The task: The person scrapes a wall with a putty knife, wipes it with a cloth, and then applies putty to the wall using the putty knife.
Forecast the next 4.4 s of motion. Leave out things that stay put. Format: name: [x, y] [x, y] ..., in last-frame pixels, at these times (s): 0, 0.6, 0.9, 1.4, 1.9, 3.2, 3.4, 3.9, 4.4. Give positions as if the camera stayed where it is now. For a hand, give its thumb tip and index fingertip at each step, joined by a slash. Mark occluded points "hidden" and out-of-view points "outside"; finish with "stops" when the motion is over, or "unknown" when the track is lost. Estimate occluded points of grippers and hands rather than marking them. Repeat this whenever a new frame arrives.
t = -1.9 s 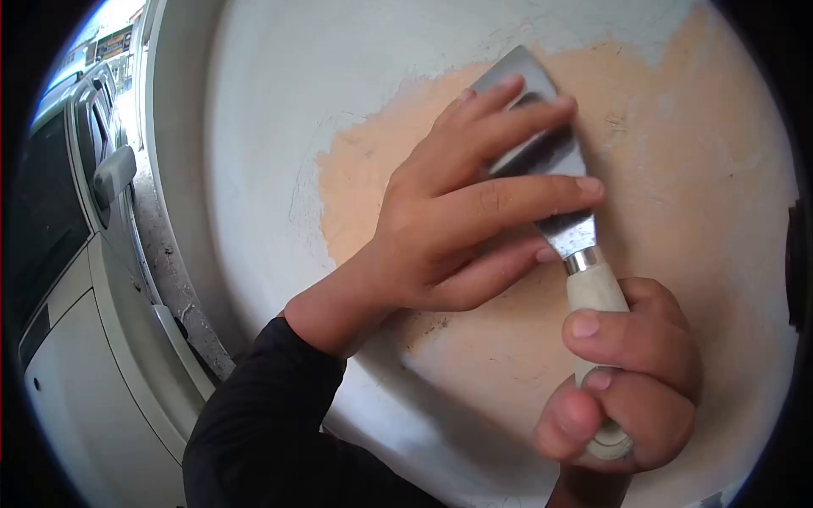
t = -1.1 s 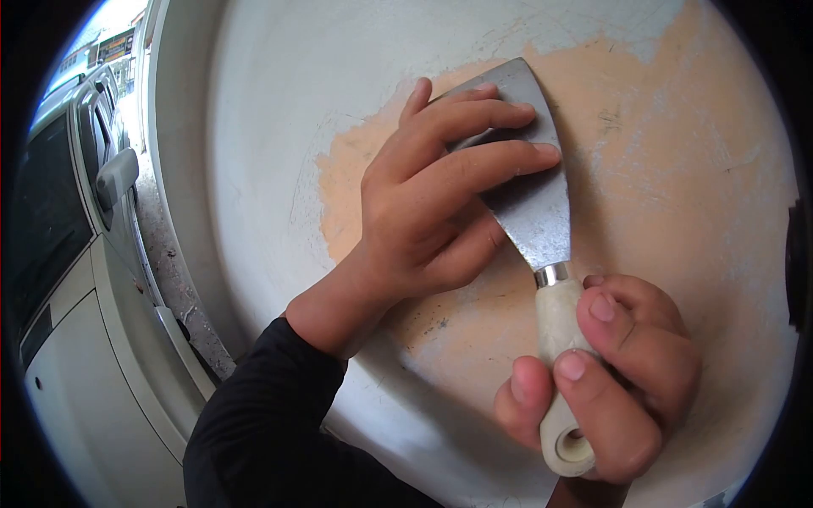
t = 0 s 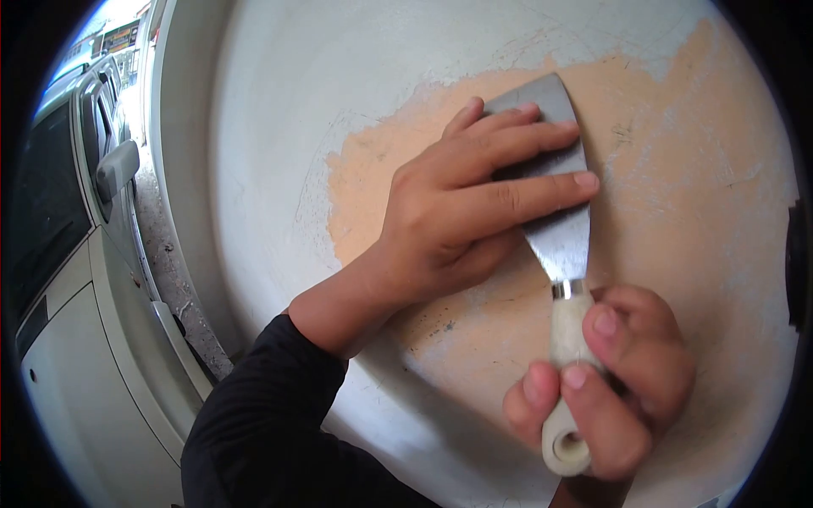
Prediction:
putty knife with cream handle: [563, 254] [558, 245] [556, 230] [558, 239] [557, 244] [558, 228] [548, 229] [523, 276] [428, 244]
left hand: [537, 210]/[575, 182] [535, 204]/[568, 175] [528, 190]/[555, 156] [527, 199]/[561, 166] [524, 191]/[565, 163] [515, 186]/[559, 159] [519, 189]/[550, 155] [512, 253]/[542, 222] [392, 298]/[413, 241]
right hand: [530, 365]/[573, 367] [531, 349]/[583, 356] [536, 329]/[591, 328] [542, 349]/[592, 351] [537, 352]/[586, 354] [528, 331]/[591, 329] [503, 345]/[556, 343] [478, 368]/[502, 377] [454, 325]/[464, 307]

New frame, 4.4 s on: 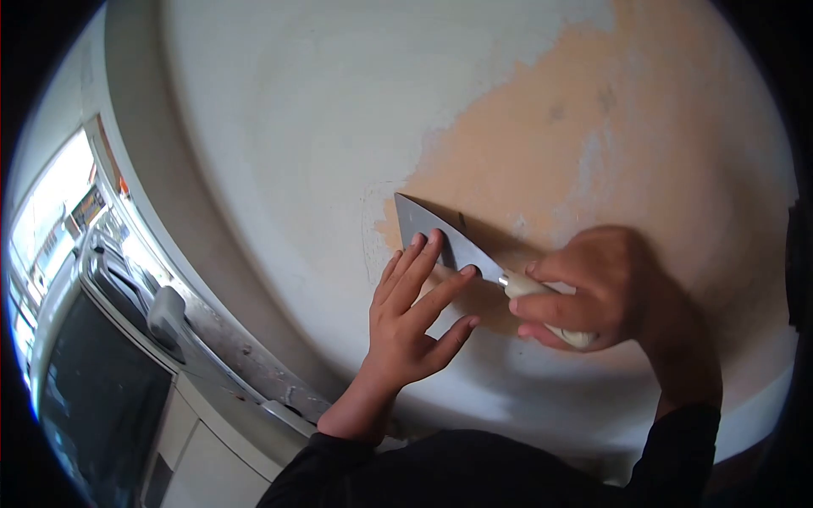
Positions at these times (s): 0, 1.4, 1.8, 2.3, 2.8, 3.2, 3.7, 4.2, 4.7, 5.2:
putty knife with cream handle: [480, 265] [361, 122] [393, 111] [362, 120] [381, 106] [391, 93] [380, 105] [384, 108] [385, 100] [378, 94]
left hand: [472, 315]/[467, 267] [377, 126]/[348, 153] [415, 117]/[367, 135] [424, 108]/[349, 99] [432, 104]/[356, 94] [453, 102]/[369, 88] [426, 107]/[357, 96] [447, 115]/[364, 95] [433, 114]/[361, 84] [424, 106]/[351, 82]
right hand: [529, 320]/[531, 308] outside [471, 57]/[453, 22] [466, 70]/[449, 39] [471, 73]/[458, 47] [450, 45]/[452, 37] [469, 62]/[455, 40] [458, 52]/[438, 30] [467, 48]/[430, 20] [500, 71]/[463, 49]

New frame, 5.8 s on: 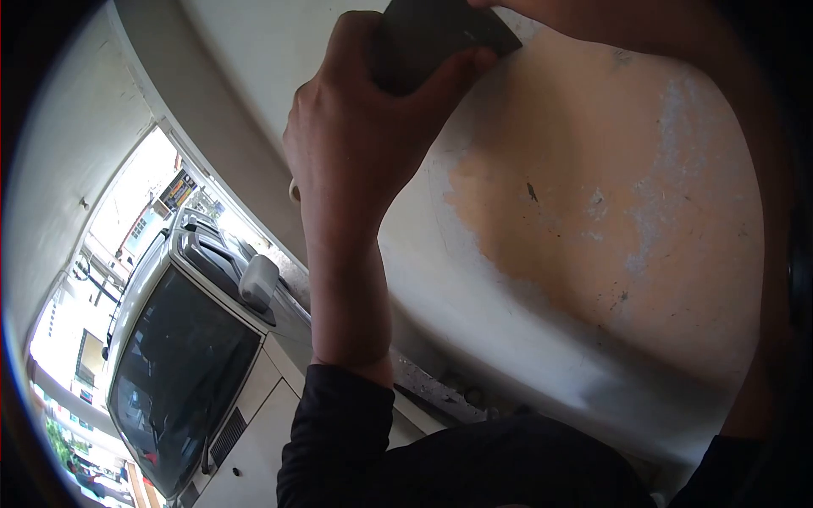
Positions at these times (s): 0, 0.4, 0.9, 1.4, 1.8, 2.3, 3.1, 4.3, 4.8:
putty knife with cream handle: [409, 63] [411, 66] [436, 50] [418, 275] [441, 324] [548, 379] [683, 485] hidden hidden
left hand: [481, 63]/[392, 44] [488, 69]/[398, 52] [493, 54]/[423, 44] [443, 271]/[407, 266] [456, 326]/[445, 316] [549, 384]/[546, 377] [688, 486]/[695, 485] [702, 491]/[710, 488] unknown
right hand: outside outside outside [526, 13]/outside [611, 412]/[615, 413] [607, 414]/[614, 402] [665, 498]/[673, 487] unknown

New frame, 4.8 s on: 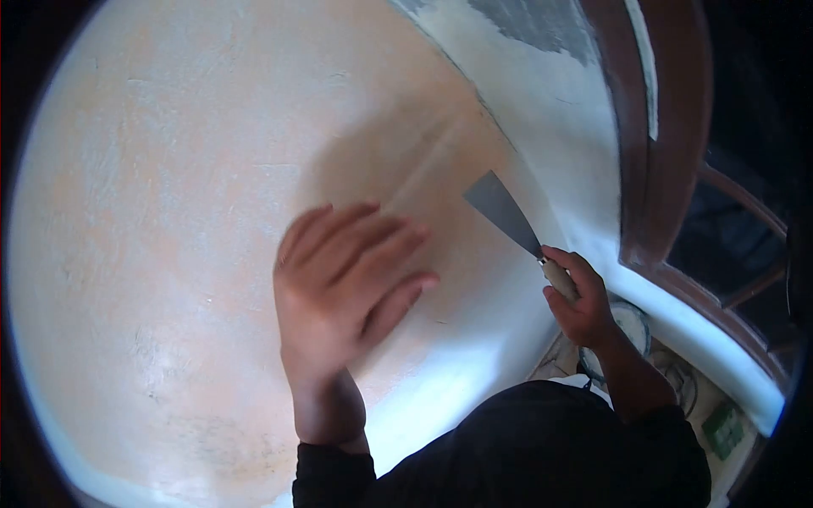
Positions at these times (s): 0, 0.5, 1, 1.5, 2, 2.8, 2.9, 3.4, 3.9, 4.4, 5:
putty knife with cream handle: [526, 239] [445, 144] [449, 142] [464, 162] [463, 180] [300, 52] [304, 64] [467, 220] [502, 260] [513, 233] [519, 340]
left hand: [431, 274]/[421, 239] [403, 184]/[403, 152] [414, 201]/[429, 156] [424, 203]/[436, 160] [423, 207]/[434, 170] [405, 199]/[405, 187] [401, 199]/[399, 188] [350, 255]/[331, 219] [384, 217]/[373, 195] [387, 208]/[379, 192] [279, 426]/[272, 381]
right hand: [551, 290]/[547, 249] [482, 194]/[465, 150] [485, 195]/[472, 150] [495, 214]/[484, 175] [492, 227]/[484, 189] [357, 87]/[325, 47] [359, 95]/[326, 58] [493, 251]/[481, 223] [514, 294]/[508, 256] [511, 266]/[521, 231] [537, 363]/[530, 329]

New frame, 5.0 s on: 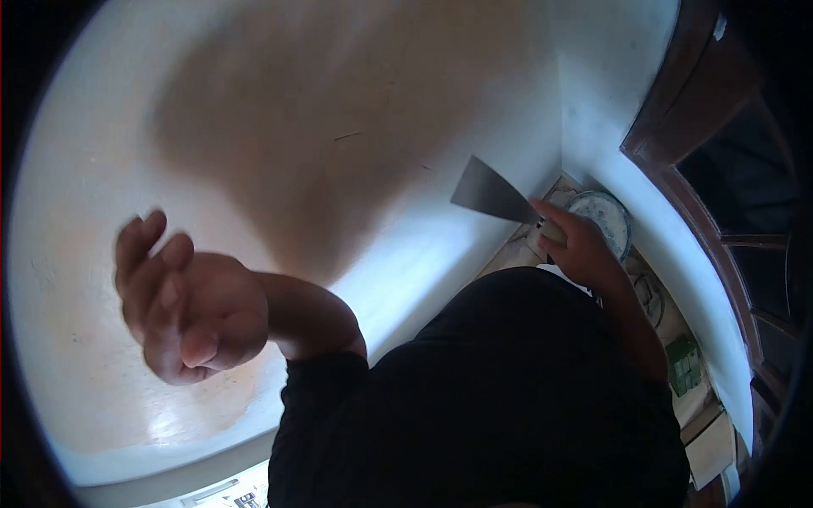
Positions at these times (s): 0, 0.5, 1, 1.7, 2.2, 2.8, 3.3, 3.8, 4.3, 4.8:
putty knife with cream handle: [521, 210] [486, 244] [461, 262] [500, 233] [462, 186] [466, 189] [468, 190] stops
left hand: [188, 366]/[150, 281] [248, 332]/[241, 306] [300, 309]/[295, 303] [424, 261]/[432, 239] [454, 209]/[483, 193] [450, 216]/[481, 196] [450, 219]/[484, 199] stops
right hand: [543, 241]/[535, 198] [502, 266]/[503, 238] [483, 284]/[475, 252] [500, 273]/[510, 231] [454, 239]/[463, 196] [469, 234]/[473, 185] [477, 238]/[478, 177] [473, 234]/[480, 171] [473, 228]/[476, 177] [475, 211]/[479, 168]

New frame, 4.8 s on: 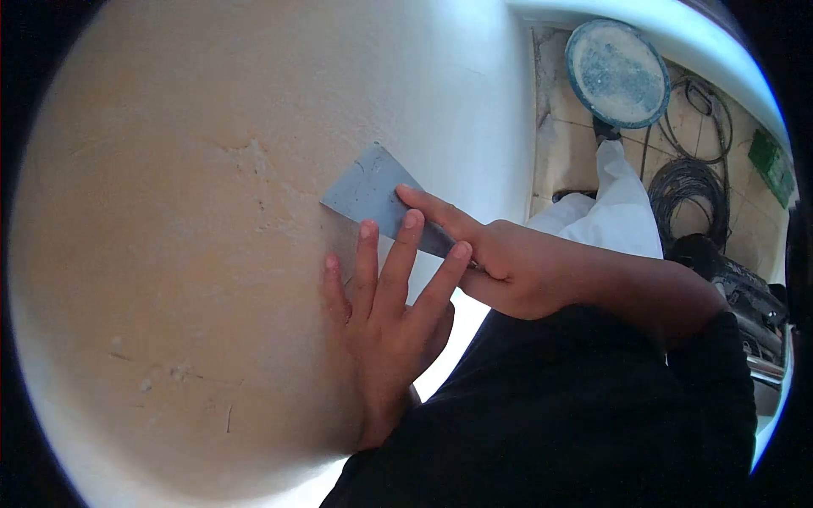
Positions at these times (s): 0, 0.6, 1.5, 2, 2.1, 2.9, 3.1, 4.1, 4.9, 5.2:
putty knife with cream handle: [432, 235] [551, 170] [657, 285] [748, 234] [757, 221] [685, 262] [783, 273] outside hidden hidden
left hand: [432, 284]/[461, 243] [441, 298]/[450, 260] [453, 348]/[451, 346] [420, 313]/[424, 327] [425, 307]/[425, 320] [648, 350]/[670, 287] [568, 383]/[556, 272] [612, 506]/outside outside unknown
right hand: [450, 270]/[413, 186] [549, 223]/[529, 133] [660, 324]/[678, 295] [754, 280]/[767, 236] [762, 271]/[774, 224] [681, 300]/[696, 249] [724, 305]/[729, 237] unknown

